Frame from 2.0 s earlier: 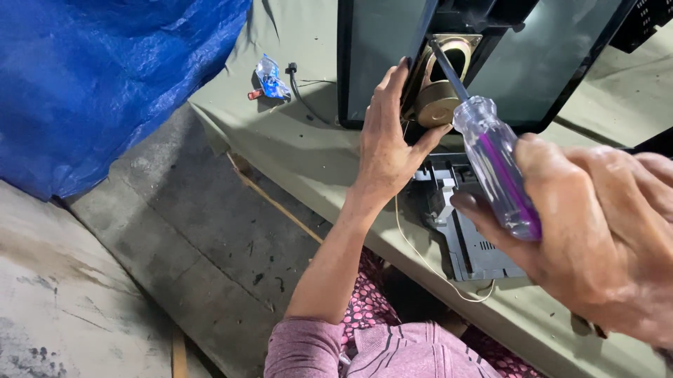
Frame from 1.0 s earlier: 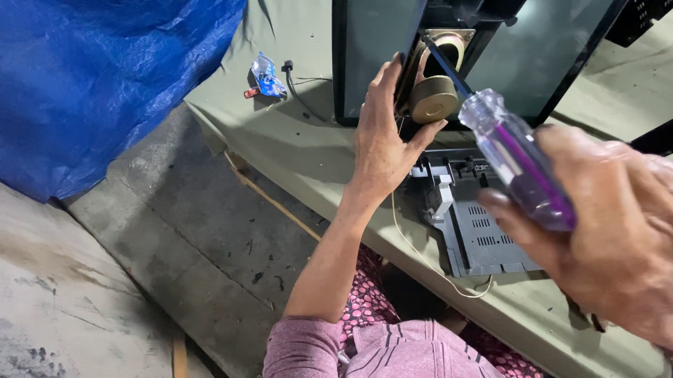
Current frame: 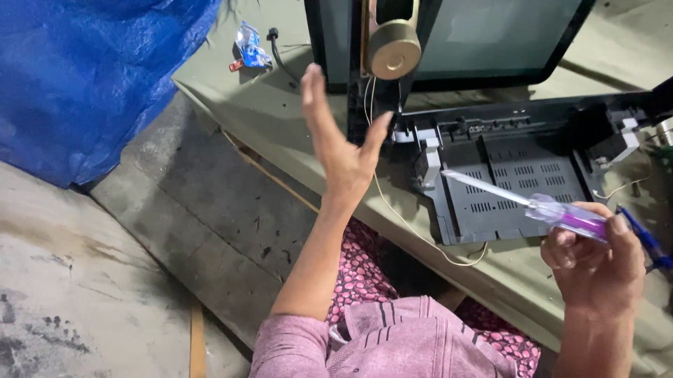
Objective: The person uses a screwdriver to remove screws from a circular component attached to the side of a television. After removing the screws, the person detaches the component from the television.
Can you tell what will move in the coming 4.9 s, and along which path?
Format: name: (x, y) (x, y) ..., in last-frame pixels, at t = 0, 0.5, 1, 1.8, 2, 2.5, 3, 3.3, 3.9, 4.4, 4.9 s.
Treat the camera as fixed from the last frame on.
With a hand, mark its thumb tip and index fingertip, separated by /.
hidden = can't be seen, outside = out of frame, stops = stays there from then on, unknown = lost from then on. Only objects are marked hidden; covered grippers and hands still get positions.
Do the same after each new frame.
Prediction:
screwdriver with clear purple handle: (545, 209) (531, 234) (525, 240) (404, 224) (446, 220) (573, 220) (570, 210) (555, 190) (548, 184) (541, 183) (541, 183)
left hand: (387, 114)/(319, 77) outside/(458, 336) (463, 257)/(464, 249) (428, 236)/(428, 223) (427, 219)/(421, 193) (414, 78)/(354, 43) (407, 53)/(346, 32) (409, 54)/(348, 30) (385, 66)/(346, 36) (377, 67)/(349, 37) (371, 69)/(348, 43)
right hand: (612, 221)/(571, 212) (554, 274)/(525, 242) (506, 283)/(509, 243) (415, 258)/(419, 223) (443, 246)/(451, 221) (575, 251)/(593, 228) (573, 236)/(595, 219) (557, 212)/(581, 202) (534, 190)/(564, 176) (452, 108)/(460, 79) (414, 85)/(410, 59)

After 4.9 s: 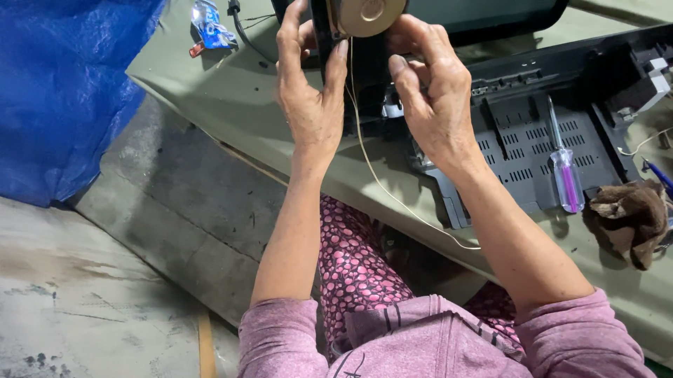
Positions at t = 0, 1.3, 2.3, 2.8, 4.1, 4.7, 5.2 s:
brass-colored speaker with round magnet: (368, 11) (364, 29) hidden hidden hidden (346, 34) (358, 31)
left hand: (339, 44)/(301, 10) (335, 44)/(326, 26) (344, 79)/(332, 62) (350, 88)/(327, 57) (345, 88)/(310, 60) (319, 49)/(304, 26) (324, 44)/(321, 35)
right hand: (398, 60)/(389, 24) (403, 38)/(391, 33) (412, 34)/(427, 67) (384, 17)/(406, 61) (387, 34)/(386, 50) (380, 23)/(384, 47) (411, 41)/(407, 42)

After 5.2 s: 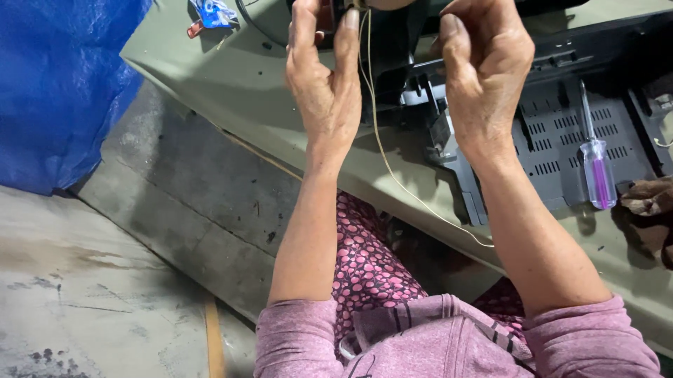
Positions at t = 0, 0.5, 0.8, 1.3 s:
left hand: (347, 18)/(343, 8) (369, 18)/outside (367, 18)/outside (352, 32)/(337, 3)
right hand: (449, 15)/(445, 16) (435, 26)/(429, 1) (430, 16)/outside (404, 3)/outside

